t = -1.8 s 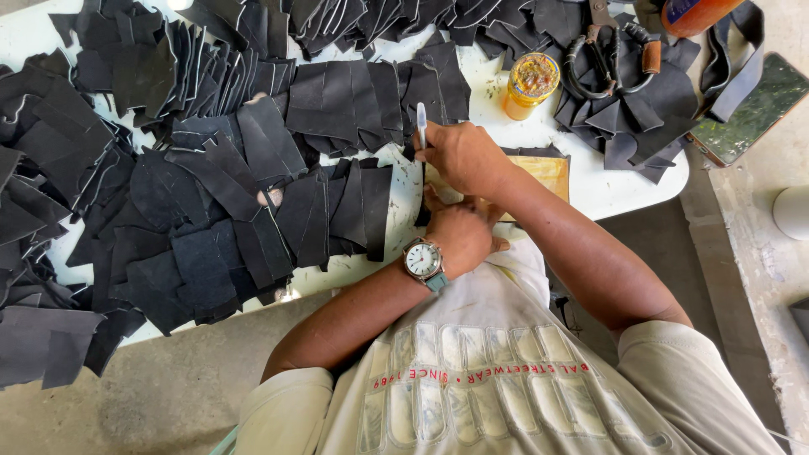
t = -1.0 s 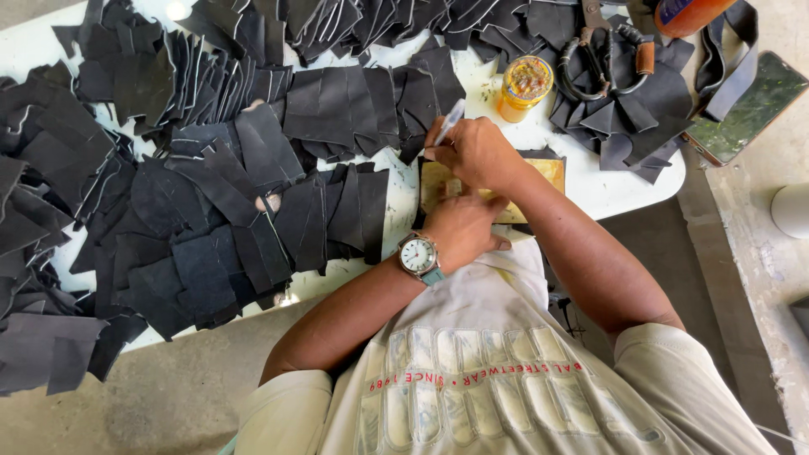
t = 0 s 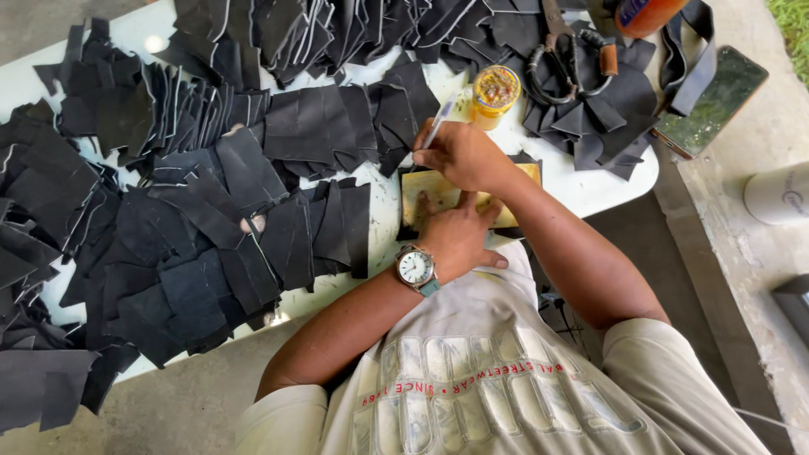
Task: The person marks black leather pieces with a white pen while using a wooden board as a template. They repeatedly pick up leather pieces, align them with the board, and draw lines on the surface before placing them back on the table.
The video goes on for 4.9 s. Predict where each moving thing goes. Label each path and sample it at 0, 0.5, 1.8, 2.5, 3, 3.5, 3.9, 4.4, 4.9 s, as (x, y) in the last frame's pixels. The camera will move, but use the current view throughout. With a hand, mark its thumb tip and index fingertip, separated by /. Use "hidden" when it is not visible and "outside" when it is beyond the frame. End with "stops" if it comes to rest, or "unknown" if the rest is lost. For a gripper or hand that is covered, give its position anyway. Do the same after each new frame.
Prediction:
white pen: (436, 125) (510, 124) (526, 169) (542, 170) (544, 144) (533, 153) hidden hidden hidden
yellowish wooden template board: (470, 197) (474, 201) (389, 169) (360, 165) stops
black leather patchwork panel: (470, 230) (470, 230) (480, 200) (478, 222) (400, 167) (411, 158) (446, 144) (512, 163) (505, 174)
left hand: (504, 268)/(496, 199) (506, 264)/(498, 194) (339, 166)/(326, 157) (443, 221)/(428, 190) (342, 177)/(332, 156) (349, 166)/(337, 142) (395, 149)/(382, 127) (381, 111)/(457, 118) (437, 181)/(446, 154)
right hand: (416, 158)/(421, 151) (488, 157)/(495, 153) (521, 203)/(541, 156) (527, 207)/(540, 187) (551, 173)/(553, 150) (537, 174)/(544, 158) (553, 170)/(560, 157) (567, 167)/(576, 123) (575, 169)/(577, 135)

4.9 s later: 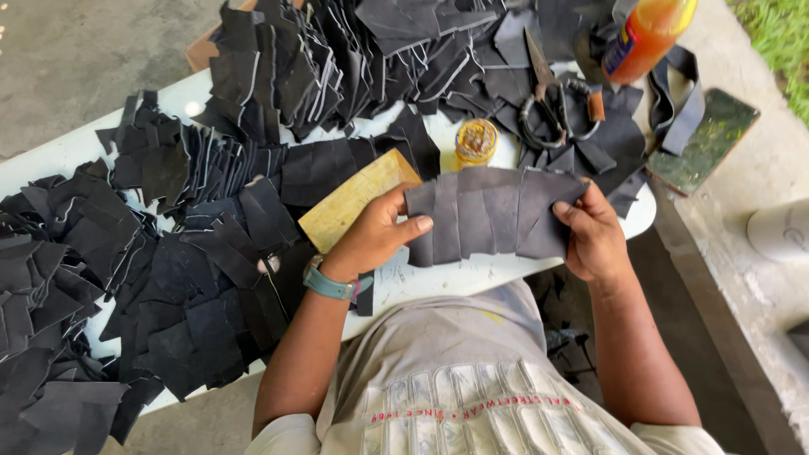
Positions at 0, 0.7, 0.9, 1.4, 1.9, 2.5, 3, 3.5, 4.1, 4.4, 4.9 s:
white pen: hidden hidden hidden hidden (516, 214) (516, 214) (516, 214) (516, 214) (516, 214) (516, 214) (523, 169)
yellowish wooden template board: (356, 201) (356, 201) (356, 201) (356, 201) (356, 201) (356, 201) (356, 201) (356, 201) (356, 201) (363, 190) (384, 194)
black leather patchwork panel: (493, 214) (476, 226) (476, 220) (487, 209) (551, 153) (568, 167) (572, 171) (572, 153) (418, 2) outside hidden
grey-black leather patchwork sheet: (411, 18) (411, 18) (411, 18) (411, 18) (411, 18) outside outside outside hidden hidden hidden
left hand: (430, 221)/(438, 198) (415, 240)/(412, 211) (415, 237)/(408, 192) (419, 213)/(413, 185) (404, 83)/(393, 71) (437, 28)/(433, 22) outside (458, 19)/(451, 20) (364, 132)/(361, 126) (369, 185)/(352, 139) (356, 195)/(350, 183)
right hand: (559, 208)/(557, 179) (545, 209)/(541, 190) (548, 207)/(544, 188) (558, 201)/(556, 179) (635, 160)/(640, 143) (642, 179)/(645, 165) (645, 185)/(650, 158) (651, 160)/(647, 136) (434, 35)/(461, 13) (494, 13)/outside (543, 190)/(538, 165)

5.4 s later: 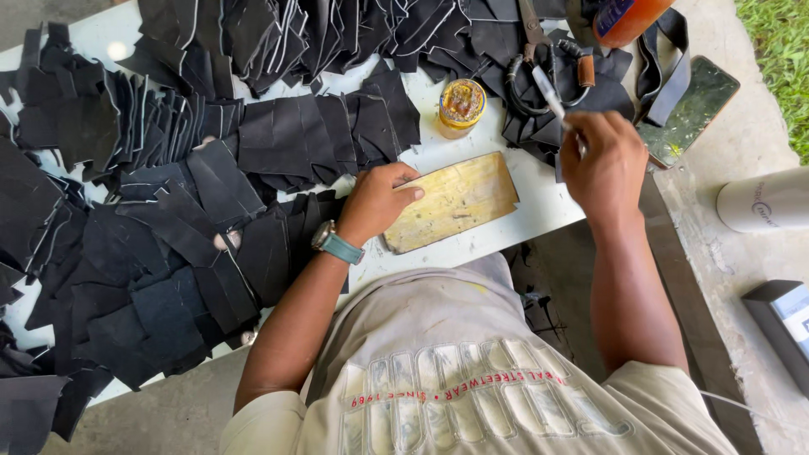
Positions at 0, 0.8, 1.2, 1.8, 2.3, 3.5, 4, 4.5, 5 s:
white pen: (554, 104) (528, 111) (500, 159) stops
yellowish wooden template board: (450, 202) (448, 206) (448, 206) (448, 206) (448, 206) (442, 213) (489, 194) (450, 231) (443, 233)
black leather patchwork panel with rounded tab: (293, 234) (293, 234) (293, 234) (301, 244) (289, 256) (349, 205) (405, 194) (330, 167) (324, 177)
small black leather piece: hidden hidden hidden hidden hidden (322, 229) (368, 207) (264, 190) (263, 191)
left hand: (420, 193)/(417, 181) (284, 199)/(277, 186) (307, 246)/(271, 207) (296, 240)/(263, 211) (282, 238)/(255, 216) (294, 210)/(298, 204) (341, 184)/(360, 170) (234, 206)/(254, 187) (232, 210)/(249, 193)
right hand: (571, 132)/(569, 122) (544, 137)/(548, 113) (369, 229)/(373, 206) (344, 233)/(354, 198) (332, 266)/(331, 231) (461, 225)/(444, 159) (502, 194)/(510, 164) (482, 205)/(475, 191) (492, 159)/(508, 114)

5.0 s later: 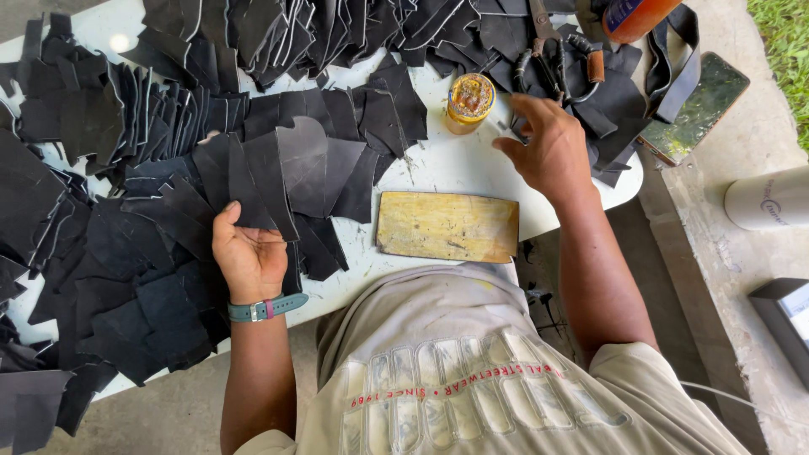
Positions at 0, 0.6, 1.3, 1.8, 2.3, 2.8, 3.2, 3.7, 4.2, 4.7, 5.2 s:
white pen: (509, 133) (473, 167) (479, 104) stops
yellowish wooden template board: (447, 227) (447, 227) (447, 227) (478, 218) (530, 205) (541, 208) (541, 208) (511, 198) (531, 201) (601, 194) (560, 183)
black leather patchwork panel with rounded tab: (322, 171) (313, 169) (316, 175) (376, 162) (391, 153) (368, 146) (443, 189) (440, 195) (424, 202) stops
small black leather piece: (262, 185) (260, 183) (269, 192) (336, 209) (330, 193) (304, 187) (369, 216) (382, 214) stops
left hand: (230, 205)/(247, 186) (231, 202)/(239, 175) (235, 191)/(255, 181) (302, 182)/(318, 172) (304, 184)/(317, 177) (281, 181)/(280, 185) (351, 208)/(353, 210) (362, 209)/(352, 201) (360, 268)/(355, 206) (363, 266)/(363, 226) (340, 215)/(351, 206)
right hand: (496, 148)/(513, 101) (467, 176)/(474, 139) (456, 217)/(462, 162) (498, 221)/(497, 185) (544, 199)/(554, 162) (410, 154)/(424, 119) (482, 192)/(494, 152) (523, 208)/(544, 182) (575, 214)/(620, 166) (675, 191)/(675, 168) (654, 180)/(653, 156)

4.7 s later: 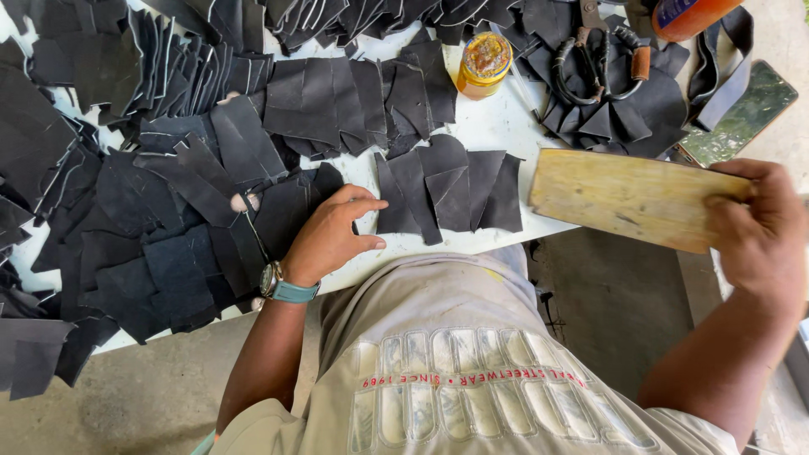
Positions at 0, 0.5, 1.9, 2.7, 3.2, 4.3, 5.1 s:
yellowish wooden template board: (638, 200) (602, 183) (567, 187) (448, 193) (447, 191) (475, 195) (529, 175)
black leather patchwork panel with rounded tab: (465, 188) (465, 188) (465, 188) (465, 188) (465, 188) (443, 148) (480, 218)
small black leather piece: (404, 197) (404, 197) (404, 198) (414, 233) (414, 233) (388, 193) (374, 212)
left hand: (381, 245)/(386, 203) (366, 189)/(377, 181) (388, 196)/(366, 163) (384, 207)/(370, 190) (382, 210)/(368, 193) (392, 191)/(371, 162) (364, 189)/(355, 168)
right hand: (715, 205)/(720, 182) (700, 191)/(705, 165) (651, 161)/(644, 147) (514, 170)/(518, 159) (518, 169)/(520, 145) (541, 176)/(549, 153) (505, 223)/(519, 126)

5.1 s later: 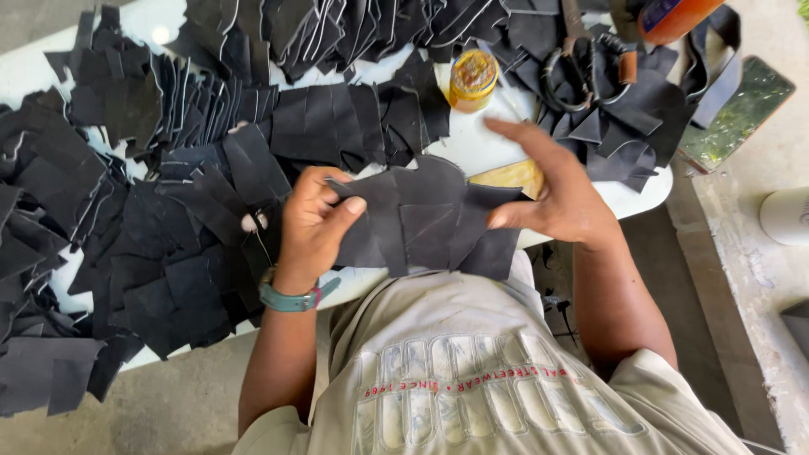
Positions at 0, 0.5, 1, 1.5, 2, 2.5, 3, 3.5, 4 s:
yellowish wooden template board: (508, 179) (508, 179) (508, 179) (471, 209) (426, 213) (422, 215) (414, 216) stops
black leather patchwork panel with rounded tab: (449, 221) (465, 222) (497, 214) (479, 206) (469, 199) (470, 198) (466, 198) (462, 195) (469, 193)
small black leather piece: (369, 224) (393, 216) (382, 220) (366, 203) stops
left hand: (359, 203)/(350, 183) (396, 184)/(393, 175) (383, 190)/(354, 148) (461, 260)/(465, 181) (453, 259)/(444, 203) (446, 252)/(439, 215) (445, 254)/(442, 217) (367, 194)/(351, 166) (376, 196)/(350, 156)
right hand: (489, 226)/(496, 134) (452, 207)/(453, 190) (485, 208)/(481, 166) (543, 229)/(544, 187) (516, 256)/(528, 177) (520, 241)/(528, 173) (518, 227)/(529, 173) (454, 229)/(441, 204) (460, 226)/(443, 201)

